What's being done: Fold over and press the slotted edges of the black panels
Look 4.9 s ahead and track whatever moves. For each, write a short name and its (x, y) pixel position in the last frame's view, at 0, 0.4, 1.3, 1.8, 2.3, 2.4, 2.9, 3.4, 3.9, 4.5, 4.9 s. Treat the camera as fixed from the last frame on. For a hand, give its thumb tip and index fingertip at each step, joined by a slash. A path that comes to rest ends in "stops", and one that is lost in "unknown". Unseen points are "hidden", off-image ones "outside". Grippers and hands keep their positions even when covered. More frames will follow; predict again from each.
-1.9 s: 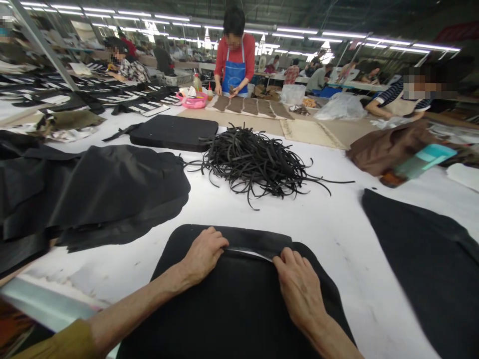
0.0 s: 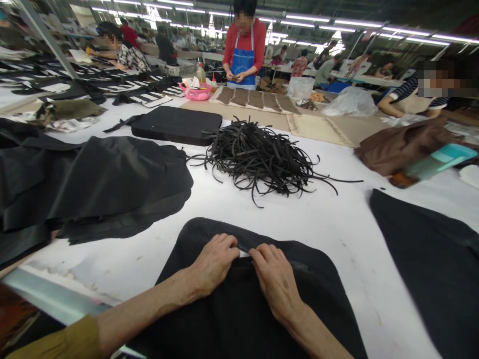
black slotted fabric panel: (241, 294) (241, 293) (244, 294) (246, 293) (246, 291) (247, 292) (246, 294) (245, 296) (251, 296) (251, 297) (242, 295)
left hand: (233, 255)/(238, 262) (233, 254)/(236, 261) (226, 219)/(227, 221) (241, 252)/(243, 257) (240, 252)/(241, 258) (238, 256)/(240, 260) (239, 266)/(246, 264) (224, 263)/(238, 261) (222, 262)/(238, 259) (223, 262)/(238, 261) (226, 264)/(232, 262)
right hand: (258, 260)/(249, 254) (252, 262)/(251, 263) (263, 262)/(257, 264) (260, 257)/(253, 257) (260, 258)/(254, 258) (260, 261)/(254, 258) (257, 267)/(250, 260) (283, 276)/(273, 268) (317, 285)/(300, 274) (326, 292)/(303, 271) (280, 275)/(265, 261)

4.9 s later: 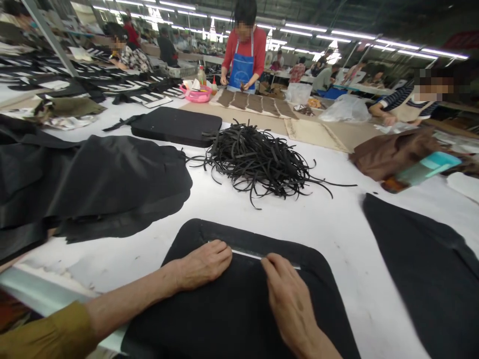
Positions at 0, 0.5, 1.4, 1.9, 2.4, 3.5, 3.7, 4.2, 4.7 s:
black slotted fabric panel: (239, 294) (237, 291) (238, 287) stops
left hand: (225, 264)/(230, 262) (206, 255)/(212, 257) (196, 258)/(206, 249) (195, 246)/(206, 244) (200, 243)/(206, 246) (196, 248)/(206, 249) (198, 248)/(206, 248) (197, 250)/(206, 248) (207, 246)/(215, 248)
right hand: (277, 275)/(263, 262) (244, 268)/(230, 256) (233, 258)/(217, 247) (236, 256)/(224, 254) (216, 245)/(214, 248) (225, 255)/(214, 257) (224, 254)/(211, 249) (248, 265)/(234, 261) (233, 244)/(228, 246)

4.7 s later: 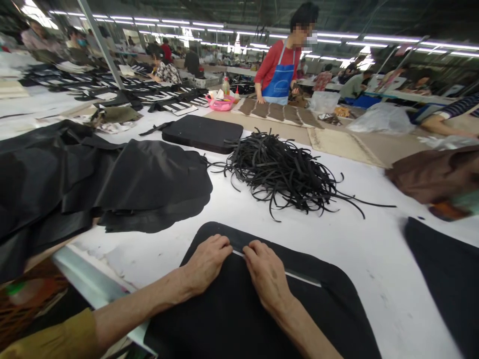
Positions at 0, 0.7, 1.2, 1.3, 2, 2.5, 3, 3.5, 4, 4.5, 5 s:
left hand: (225, 252)/(233, 255) (233, 247)/(232, 249) (237, 248)/(233, 245) (238, 252)/(234, 244) (230, 243)/(231, 246) (230, 241)/(234, 243) (233, 238)/(234, 244) (234, 237)/(234, 243) (233, 233)/(233, 239) (229, 235)/(230, 239) (227, 235)/(233, 235)
right hand: (251, 255)/(246, 256) (246, 247)/(243, 251) (244, 245)/(243, 249) (244, 244)/(243, 249) (250, 245)/(243, 247) (249, 248)/(246, 248) (289, 261)/(282, 263) (288, 259)/(287, 266) (288, 256)/(288, 263) stops

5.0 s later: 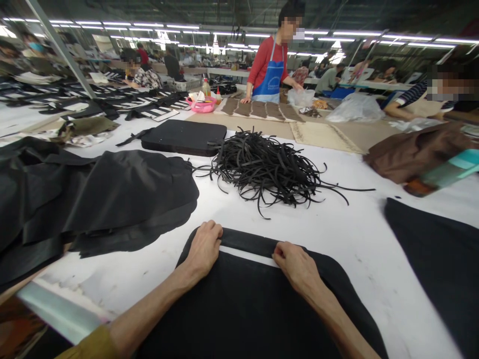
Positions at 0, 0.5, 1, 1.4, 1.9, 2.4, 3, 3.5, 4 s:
left hand: (216, 241)/(222, 241) (223, 261)/(237, 250) (235, 270)/(263, 256) (212, 261)/(225, 247) (239, 282)/(254, 258) (243, 274)/(263, 258) (243, 277)/(261, 257) (243, 278)/(262, 255) (251, 273)/(270, 257)
right hand: (280, 255)/(278, 260) (283, 256)/(278, 260) (282, 255)/(278, 258) (283, 257)/(278, 260) (277, 257)/(272, 260) (299, 262)/(291, 249) (303, 259)/(302, 265) (304, 260)/(302, 261) (303, 260)/(301, 260)

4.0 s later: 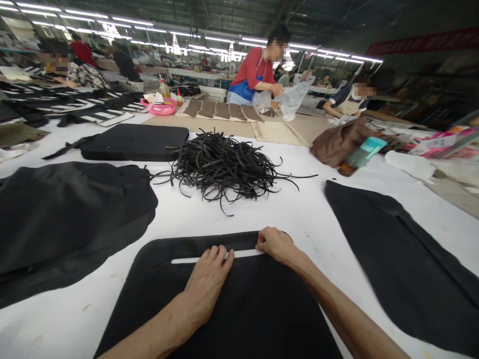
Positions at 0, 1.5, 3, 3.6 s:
black slotted fabric panel: (216, 300) (217, 294) (220, 298) (232, 297)
left hand: (215, 273)/(233, 252) (236, 261)/(253, 250) (214, 263)/(232, 249) (243, 322)/(243, 260)
right hand: (261, 248)/(260, 248) (263, 250)/(264, 246) (267, 248)/(265, 249) (241, 289)/(237, 257)

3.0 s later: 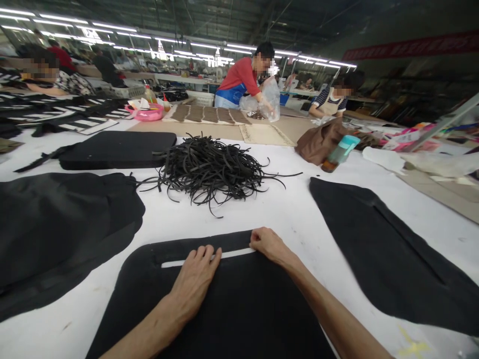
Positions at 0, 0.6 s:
black slotted fabric panel: (210, 300) (222, 298)
left hand: (202, 266)/(221, 250) (231, 320)/(232, 259)
right hand: (255, 246)/(254, 247) (231, 289)/(226, 258)

